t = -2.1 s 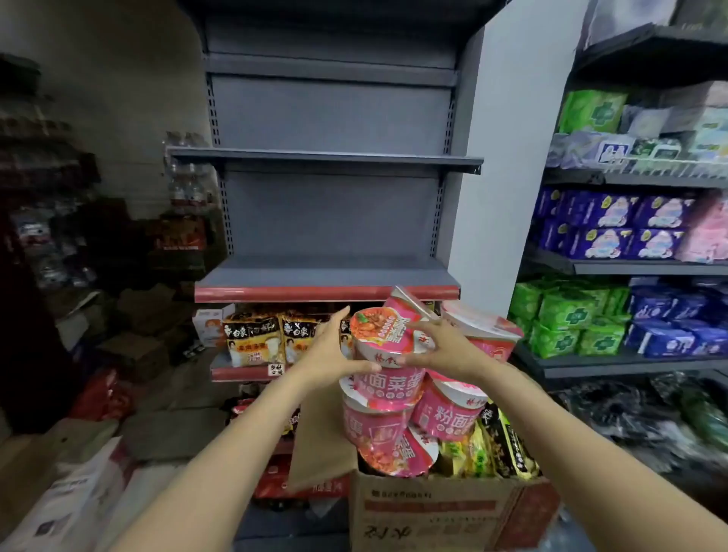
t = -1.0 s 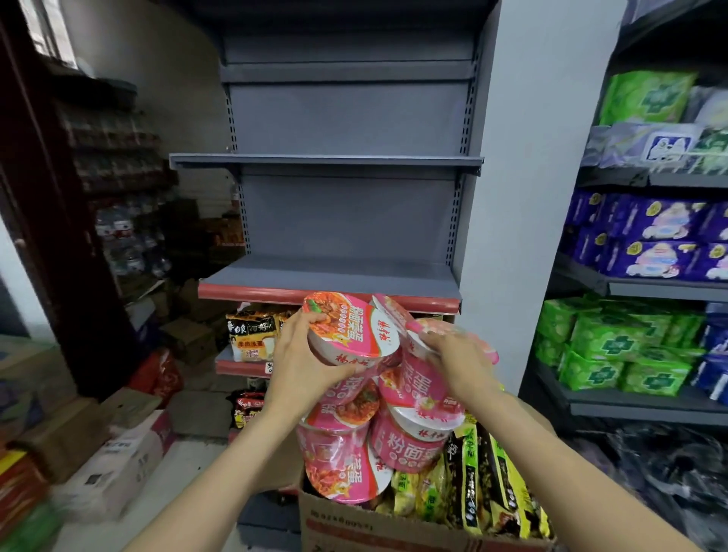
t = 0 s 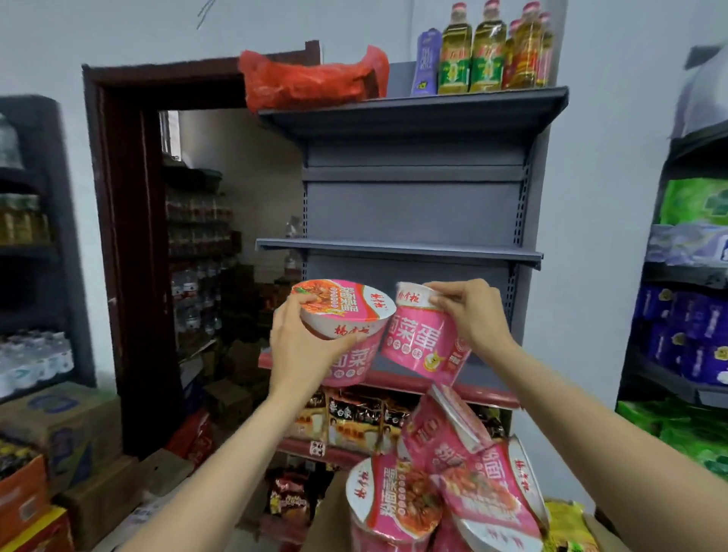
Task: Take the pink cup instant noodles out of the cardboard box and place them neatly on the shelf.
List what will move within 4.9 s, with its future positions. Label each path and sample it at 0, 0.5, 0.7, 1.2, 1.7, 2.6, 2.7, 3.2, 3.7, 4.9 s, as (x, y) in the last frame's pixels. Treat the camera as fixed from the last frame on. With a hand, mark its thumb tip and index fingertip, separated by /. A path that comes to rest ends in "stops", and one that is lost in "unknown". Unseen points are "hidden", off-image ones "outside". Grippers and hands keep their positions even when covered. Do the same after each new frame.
pink instant noodle cup: (341, 328) (301, 234) (300, 220) (313, 216) (306, 223) (312, 224) (312, 223) (302, 220) stops
pink instant noodle cup: (428, 333) (350, 233) (344, 221) (353, 214) (347, 211) (353, 224) stops
pink instant noodle cup: (486, 514) (486, 514) (486, 514) (486, 514) (486, 514) (486, 514) (486, 514) (486, 514) (486, 514) (471, 529)
left hand: (365, 332)/(321, 293) (298, 219)/(263, 198) (297, 201)/(265, 184) (309, 192)/(283, 183) (300, 202)/(278, 192) (303, 203)/(300, 186) (302, 201)/(300, 186) (304, 218)/(305, 216) (372, 327)/(372, 331) (396, 532)/(369, 465)
right hand: (434, 297)/(427, 285) (349, 198)/(346, 193) (339, 186)/(336, 183) (342, 169)/(339, 173) (321, 185)/(329, 168) (336, 198)/(334, 190) (336, 200)/(335, 190) (328, 223)/(326, 220) (414, 354)/(407, 353) (441, 515)/(445, 482)

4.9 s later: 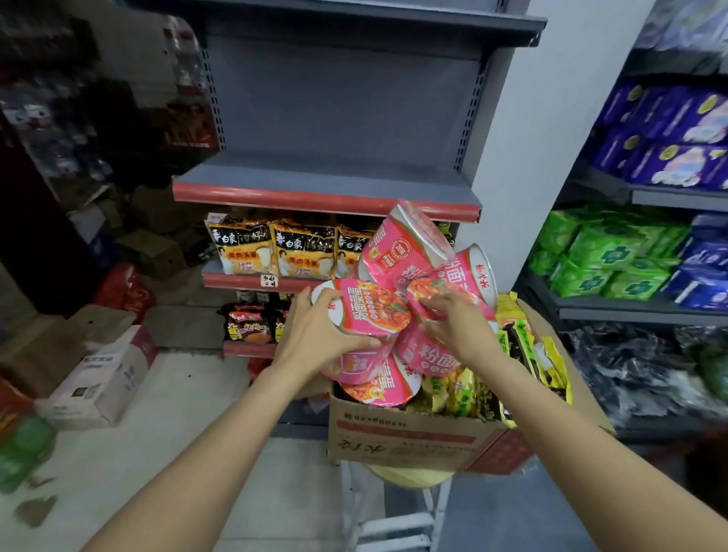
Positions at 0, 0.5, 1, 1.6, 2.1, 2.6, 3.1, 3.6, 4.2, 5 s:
pink instant noodle cup: (362, 327) (347, 325) (350, 326) (343, 323) (332, 336) (334, 312) (337, 161) (319, 5) outside outside
pink instant noodle cup: (438, 328) (433, 329) (429, 340) (430, 334) (418, 335) (445, 330) (480, 212) (437, 43) outside outside
left hand: (380, 341)/(342, 290) (366, 336)/(331, 288) (378, 340)/(337, 286) (378, 337)/(332, 286) (366, 347)/(317, 299) (380, 322)/(318, 266) (414, 130)/(308, 84) outside outside outside
right hand: (419, 322)/(421, 294) (426, 326)/(425, 302) (433, 335)/(471, 302) (410, 356)/(432, 318) (396, 346)/(439, 305) (421, 326)/(462, 287) (476, 174)/(518, 142) outside outside outside

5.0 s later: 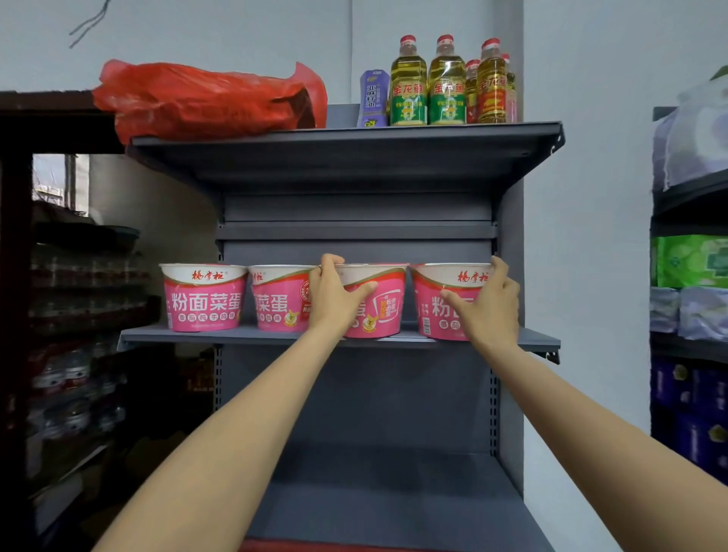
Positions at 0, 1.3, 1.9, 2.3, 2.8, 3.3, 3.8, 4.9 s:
left hand: (375, 280)/(343, 262) (413, 434)/(416, 436) outside outside outside outside outside outside
right hand: (442, 290)/(495, 256) (453, 463)/(439, 456) outside outside outside outside outside outside/(518, 456)

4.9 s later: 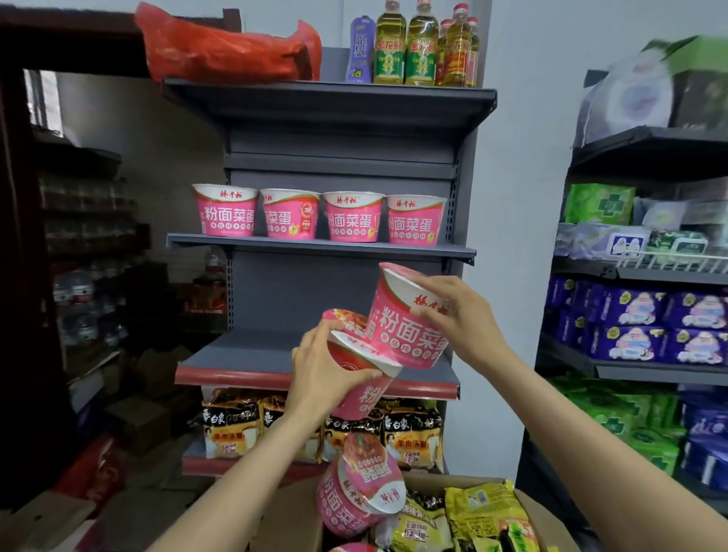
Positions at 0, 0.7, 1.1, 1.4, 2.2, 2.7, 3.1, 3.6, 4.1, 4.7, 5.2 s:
pink instant noodle cup: (357, 364) (345, 232) (356, 158) (356, 159) (360, 161) (360, 164) (354, 160) (353, 167) stops
pink instant noodle cup: (411, 316) (435, 223) (428, 171) (419, 167) (420, 172) stops
left hand: (381, 370)/(345, 326) (375, 238)/(335, 199) (383, 161)/(341, 125) (378, 152)/(337, 121) (379, 149)/(338, 122) (380, 149)/(346, 124) (363, 141)/(334, 124) (345, 144)/(335, 130) (346, 152)/(334, 132) (338, 226)/(336, 220) (347, 412)/(348, 403)
right hand: (413, 305)/(410, 273) (446, 217)/(439, 185) (429, 161)/(427, 138) (422, 150)/(417, 129) (418, 149)/(416, 134) (389, 156)/(386, 133) (383, 132)/(374, 125) (357, 140)/(360, 133) (362, 150)/(363, 130) (359, 241)/(353, 235) (370, 431)/(367, 415)

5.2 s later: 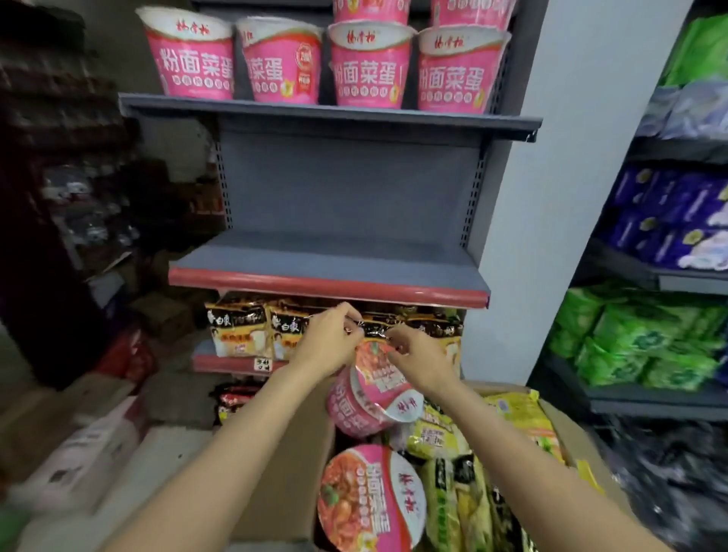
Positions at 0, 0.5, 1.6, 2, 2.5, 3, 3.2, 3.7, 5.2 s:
pink instant noodle cup: (373, 393) (372, 392) (337, 329) (247, 186) outside outside outside outside hidden
left hand: (361, 328)/(362, 318) (371, 385)/(354, 356) (349, 329)/(307, 284) (247, 187)/(203, 127) outside outside outside outside (351, 534)/(342, 450)
right hand: (388, 349)/(384, 331) (377, 419)/(384, 374) (361, 331)/(393, 294) (279, 190)/(309, 145) (220, 1)/outside outside outside outside (372, 505)/(389, 458)

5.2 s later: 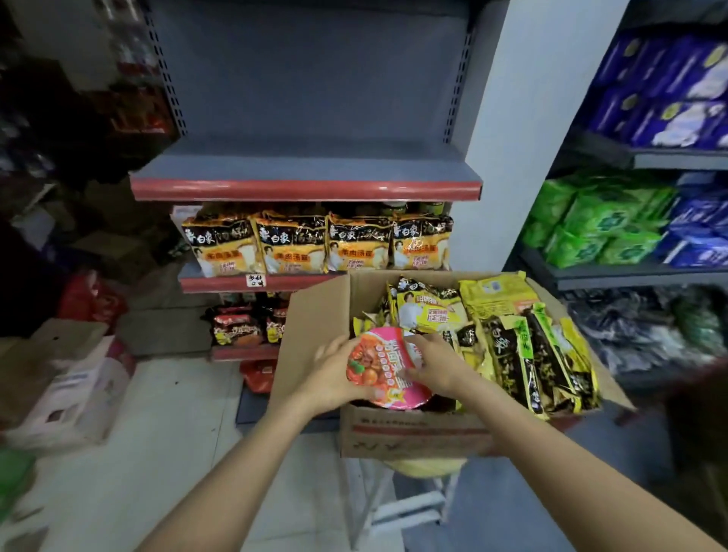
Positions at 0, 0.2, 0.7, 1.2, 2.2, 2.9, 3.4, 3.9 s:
pink instant noodle cup: (389, 368) (394, 369) (398, 362) (376, 269) outside outside outside outside
left hand: (386, 393)/(363, 334) (390, 417)/(367, 339) (396, 407)/(370, 336) (357, 277)/(310, 230) outside outside outside outside
right hand: (398, 371)/(406, 335) (400, 366)/(405, 332) (417, 344)/(420, 317) (392, 259)/(396, 216) outside outside outside outside

